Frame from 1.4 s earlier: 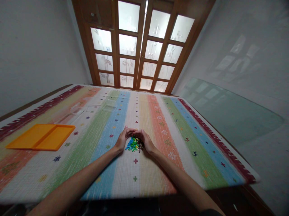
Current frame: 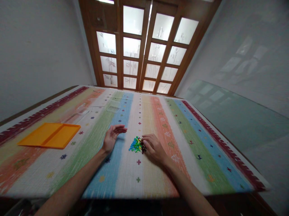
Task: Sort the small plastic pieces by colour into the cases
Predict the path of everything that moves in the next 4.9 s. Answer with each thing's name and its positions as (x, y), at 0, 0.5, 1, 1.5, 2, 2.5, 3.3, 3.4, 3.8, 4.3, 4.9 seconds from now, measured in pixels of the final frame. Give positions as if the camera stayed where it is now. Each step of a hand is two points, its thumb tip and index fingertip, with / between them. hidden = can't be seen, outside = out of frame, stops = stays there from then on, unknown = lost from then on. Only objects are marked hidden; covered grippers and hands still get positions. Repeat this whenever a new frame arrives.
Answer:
clear plastic case: (113, 106) (113, 106) (113, 106) (113, 105) (124, 112) (146, 119) (159, 120) (159, 120) (162, 120) (167, 122) (167, 122)
clear plastic case: (96, 110) (96, 110) (96, 110) (96, 110) (96, 110) (96, 110) (97, 109) (101, 109) (129, 114) (147, 119) (148, 119)
left hand: (113, 125)/(125, 128) (110, 123)/(118, 127) (119, 120)/(118, 116) (115, 115)/(116, 113) (124, 120)/(127, 119) (145, 129)/(147, 129) (101, 112)/(102, 111) (103, 112)/(105, 112) (129, 119)/(131, 119) (146, 125)/(148, 125) (135, 120)/(138, 118)
right hand: (145, 142)/(140, 141) (145, 142)/(140, 143) (145, 143)/(141, 144) (146, 142)/(142, 142) (146, 137)/(143, 138) (147, 129)/(145, 127) (163, 126)/(161, 127) (163, 126)/(161, 126) (165, 126)/(163, 127) (171, 128)/(169, 128) (171, 129)/(169, 124)

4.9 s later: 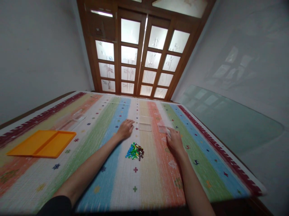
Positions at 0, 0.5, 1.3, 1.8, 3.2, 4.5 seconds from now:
orange plastic case: (44, 143) (44, 143) (44, 143) (44, 143) (44, 143) (98, 119)
small clear plastic case: (79, 115) (78, 116) (128, 122) (132, 124) stops
clear plastic case: (72, 124) (72, 124) (72, 124) (72, 124) (119, 121) (119, 120)
left hand: (132, 126)/(135, 123) (86, 121)/(85, 118) (125, 127)/(129, 126) (121, 124)/(124, 120) (118, 127)/(121, 128) (98, 132)/(104, 130)
right hand: (168, 134)/(166, 129) (164, 139)/(161, 135) (156, 135)/(153, 134) (155, 138)/(153, 137) (154, 140)/(152, 140) (152, 142)/(150, 143)

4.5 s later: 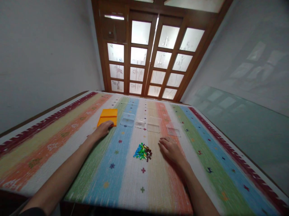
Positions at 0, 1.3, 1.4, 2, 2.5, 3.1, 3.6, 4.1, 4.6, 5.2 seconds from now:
left hand: (108, 129)/(113, 128) (120, 131)/(121, 127) (124, 129)/(125, 125) (127, 129)/(127, 131) (137, 129)/(140, 128) (141, 131)/(144, 131) (138, 138)/(142, 137) (141, 152)/(142, 152) (140, 150)/(140, 149) (138, 151)/(137, 152)
right hand: (160, 143)/(158, 144) (159, 146)/(156, 148) (158, 145)/(156, 147) (157, 141)/(154, 143) (154, 131)/(152, 132) (158, 136)/(156, 137) (152, 146)/(150, 147) (149, 149)/(148, 150) stops

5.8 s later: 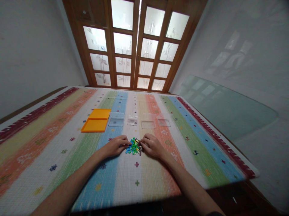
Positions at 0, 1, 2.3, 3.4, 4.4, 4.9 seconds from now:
small blue plastic piece: (127, 145) (90, 122) (95, 125) stops
small silver plastic piece: hidden hidden hidden hidden (139, 142) (135, 121)
left hand: (128, 146)/(132, 147) (92, 123)/(93, 122) (135, 148)/(136, 148) (115, 122)/(117, 121) (136, 146)/(139, 147) (135, 146)/(139, 145)
right hand: (141, 143)/(140, 145) (142, 142)/(142, 145) (142, 142)/(142, 145) (142, 142)/(142, 146) (142, 142)/(141, 144) (136, 122)/(136, 123)

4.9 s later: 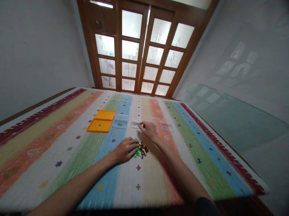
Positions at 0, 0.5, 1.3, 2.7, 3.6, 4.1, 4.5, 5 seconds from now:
small yellow plastic piece: hidden hidden (140, 142) (148, 130) (151, 128) stops
small brown plastic piece: hidden hidden hidden hidden (147, 143) (163, 123) (165, 126) (166, 127)
left hand: (138, 149)/(141, 148) (134, 145)/(136, 146) (133, 144)/(135, 144) (133, 143)/(135, 144) (133, 143)/(135, 144) (133, 143)/(135, 144) (133, 144)/(135, 144) (129, 145)/(132, 145)
right hand: (139, 125)/(139, 126) (140, 125)/(139, 124) (140, 143)/(140, 144) (149, 132)/(147, 132) (149, 144)/(146, 145) (165, 124)/(163, 125) (168, 125)/(165, 125) (153, 133)/(151, 133)

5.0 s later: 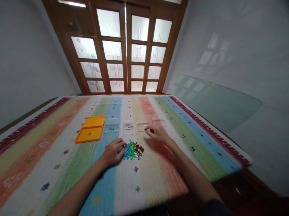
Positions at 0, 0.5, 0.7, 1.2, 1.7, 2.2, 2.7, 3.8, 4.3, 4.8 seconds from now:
small blue plastic piece: hidden (122, 148) (119, 147) (89, 131) (86, 135) (82, 139) stops
small green plastic piece: hidden hidden hidden hidden hidden (128, 144) (114, 130) (110, 129) stops
small blue plastic piece: hidden hidden hidden hidden hidden hidden hidden (127, 152) (125, 155) (123, 161)
left hand: (123, 148)/(127, 148) (124, 148)/(126, 150) (123, 148)/(125, 150) (90, 129)/(90, 129) (87, 128)/(87, 125) (130, 146)/(130, 146) (117, 132)/(118, 132) (128, 155)/(127, 155) (127, 156)/(127, 157) (125, 155)/(122, 156)
right hand: (147, 131)/(144, 132) (143, 140)/(141, 141) (143, 140)/(141, 142) (140, 142)/(139, 145) (132, 146)/(130, 145) (130, 143)/(131, 145) (133, 139)/(133, 141) (137, 140)/(137, 143) stops

